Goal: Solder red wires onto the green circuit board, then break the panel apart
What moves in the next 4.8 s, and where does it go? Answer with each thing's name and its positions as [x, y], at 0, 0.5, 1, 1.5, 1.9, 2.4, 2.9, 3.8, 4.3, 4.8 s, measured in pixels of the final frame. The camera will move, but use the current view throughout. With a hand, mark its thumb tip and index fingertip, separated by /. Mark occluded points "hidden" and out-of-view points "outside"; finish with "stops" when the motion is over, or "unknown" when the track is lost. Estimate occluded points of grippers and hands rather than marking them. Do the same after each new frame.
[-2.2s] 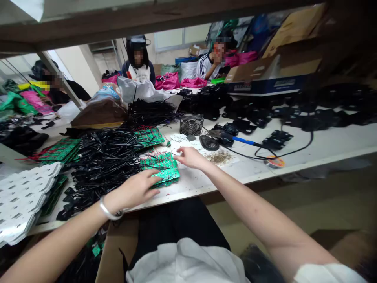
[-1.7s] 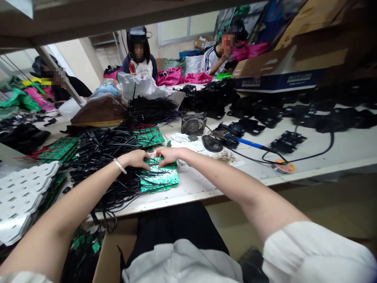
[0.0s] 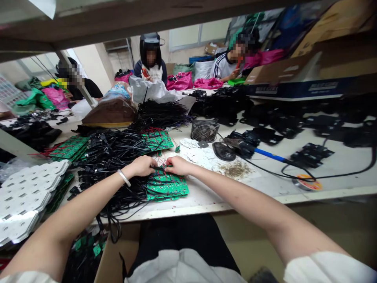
left hand: [154, 171]/[156, 169] [153, 171]/[157, 169] [152, 167]/[155, 164] [151, 171]/[156, 168] [150, 169]/[152, 164] [151, 167]/[152, 163] [151, 166]/[152, 158] [156, 185]/[148, 181] stops
right hand: [164, 170]/[167, 168] [162, 172]/[161, 163] [157, 167]/[159, 163] [164, 167]/[155, 164] [154, 172]/[154, 167] [153, 169]/[154, 165] [160, 163]/[158, 149] [174, 186]/[179, 181] [173, 187]/[174, 177] [171, 189]/[173, 181]

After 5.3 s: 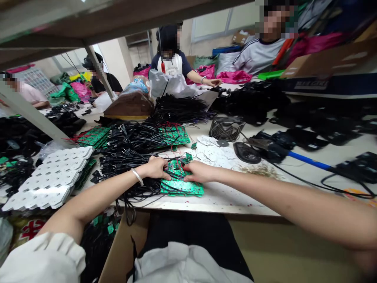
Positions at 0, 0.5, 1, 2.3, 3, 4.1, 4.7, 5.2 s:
left hand: [172, 181]/[164, 173] [167, 176]/[161, 171] [168, 175]/[162, 172] [167, 171]/[164, 171] [169, 173]/[162, 171] [168, 171]/[165, 170] [169, 185]/[163, 178] [170, 187]/[165, 177]
right hand: [184, 182]/[186, 178] [192, 178]/[184, 173] [186, 176]/[185, 173] [179, 167]/[178, 166] [179, 167]/[179, 168] [171, 168]/[171, 168] [199, 176]/[201, 177] [195, 185]/[200, 182]

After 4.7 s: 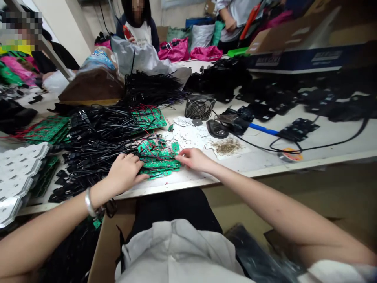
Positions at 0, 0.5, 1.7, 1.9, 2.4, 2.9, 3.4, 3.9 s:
left hand: [147, 172]/[141, 165] [149, 173]/[144, 164] [146, 171]/[145, 173] [147, 173]/[145, 175] [149, 172]/[150, 172] [150, 173]/[153, 169] stops
right hand: [176, 157]/[179, 157] [174, 166]/[178, 162] [166, 167]/[166, 165] [166, 170]/[168, 170] [166, 174]/[169, 174] [164, 170]/[166, 167] [164, 172]/[166, 172] [162, 172]/[163, 170]

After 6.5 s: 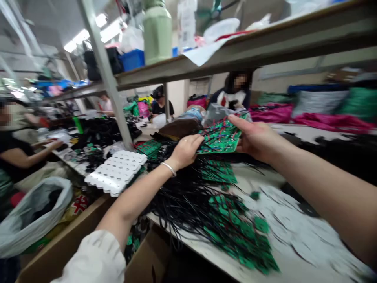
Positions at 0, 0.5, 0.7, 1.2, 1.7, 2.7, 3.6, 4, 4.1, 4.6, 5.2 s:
green circuit board panel with wires: [219, 137] [242, 205] [242, 208] [243, 209] [239, 209] [235, 208] [233, 207] [233, 207] [233, 208] [233, 207] [236, 209]
left hand: [191, 150]/[202, 138] [226, 193]/[230, 181] [225, 192]/[232, 183] [218, 193]/[216, 187] [218, 194]/[215, 187] [222, 188]/[220, 190] [218, 188]/[222, 182] [219, 188]/[220, 181] [218, 187]/[220, 179] [218, 184]/[220, 176] [219, 202]/[219, 186]
right hand: [227, 116]/[220, 126] [246, 206]/[243, 197] [246, 202]/[243, 199] [242, 208]/[235, 200] [239, 205]/[237, 206] [245, 202]/[238, 196] [227, 190]/[230, 186] [223, 187]/[225, 185] [221, 187]/[225, 187] [222, 184]/[225, 183] [235, 216]/[244, 202]

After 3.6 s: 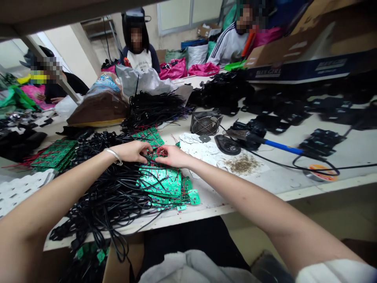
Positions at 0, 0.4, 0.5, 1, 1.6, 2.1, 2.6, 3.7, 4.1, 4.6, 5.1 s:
left hand: [148, 163]/[151, 154] [148, 163]/[149, 155] [147, 163]/[149, 153] [148, 159]/[149, 149] [152, 176]/[150, 159] [150, 176]/[151, 162] [151, 176]/[156, 159] [152, 172]/[156, 156] [152, 173]/[156, 157] [151, 176]/[154, 162] [153, 175]/[157, 163]
right hand: [156, 160]/[159, 154] [152, 160]/[155, 155] [151, 161]/[155, 157] [151, 157]/[155, 153] [168, 178]/[172, 161] [165, 179]/[164, 161] [168, 179]/[161, 163] [169, 174]/[161, 161] [170, 177]/[170, 159] [170, 180]/[173, 173] [170, 178]/[172, 172]

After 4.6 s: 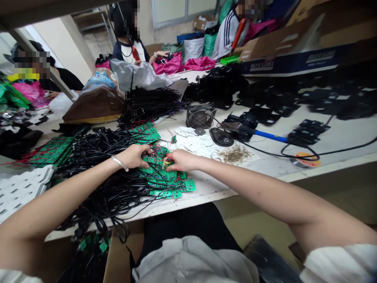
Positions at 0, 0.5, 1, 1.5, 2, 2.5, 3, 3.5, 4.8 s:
left hand: [149, 168]/[151, 155] [150, 167]/[154, 156] [149, 163]/[154, 152] [147, 160]/[152, 155] [146, 159]/[150, 151] [145, 159]/[151, 151] [145, 159]/[151, 152] [144, 160]/[149, 147] [143, 155]/[143, 143]
right hand: [167, 171]/[169, 165] [167, 170]/[169, 164] [169, 164]/[171, 163] [167, 162]/[163, 157] [160, 160]/[165, 159] [159, 156]/[162, 156] [160, 155]/[163, 157] [154, 162]/[150, 149] [159, 148]/[161, 137]

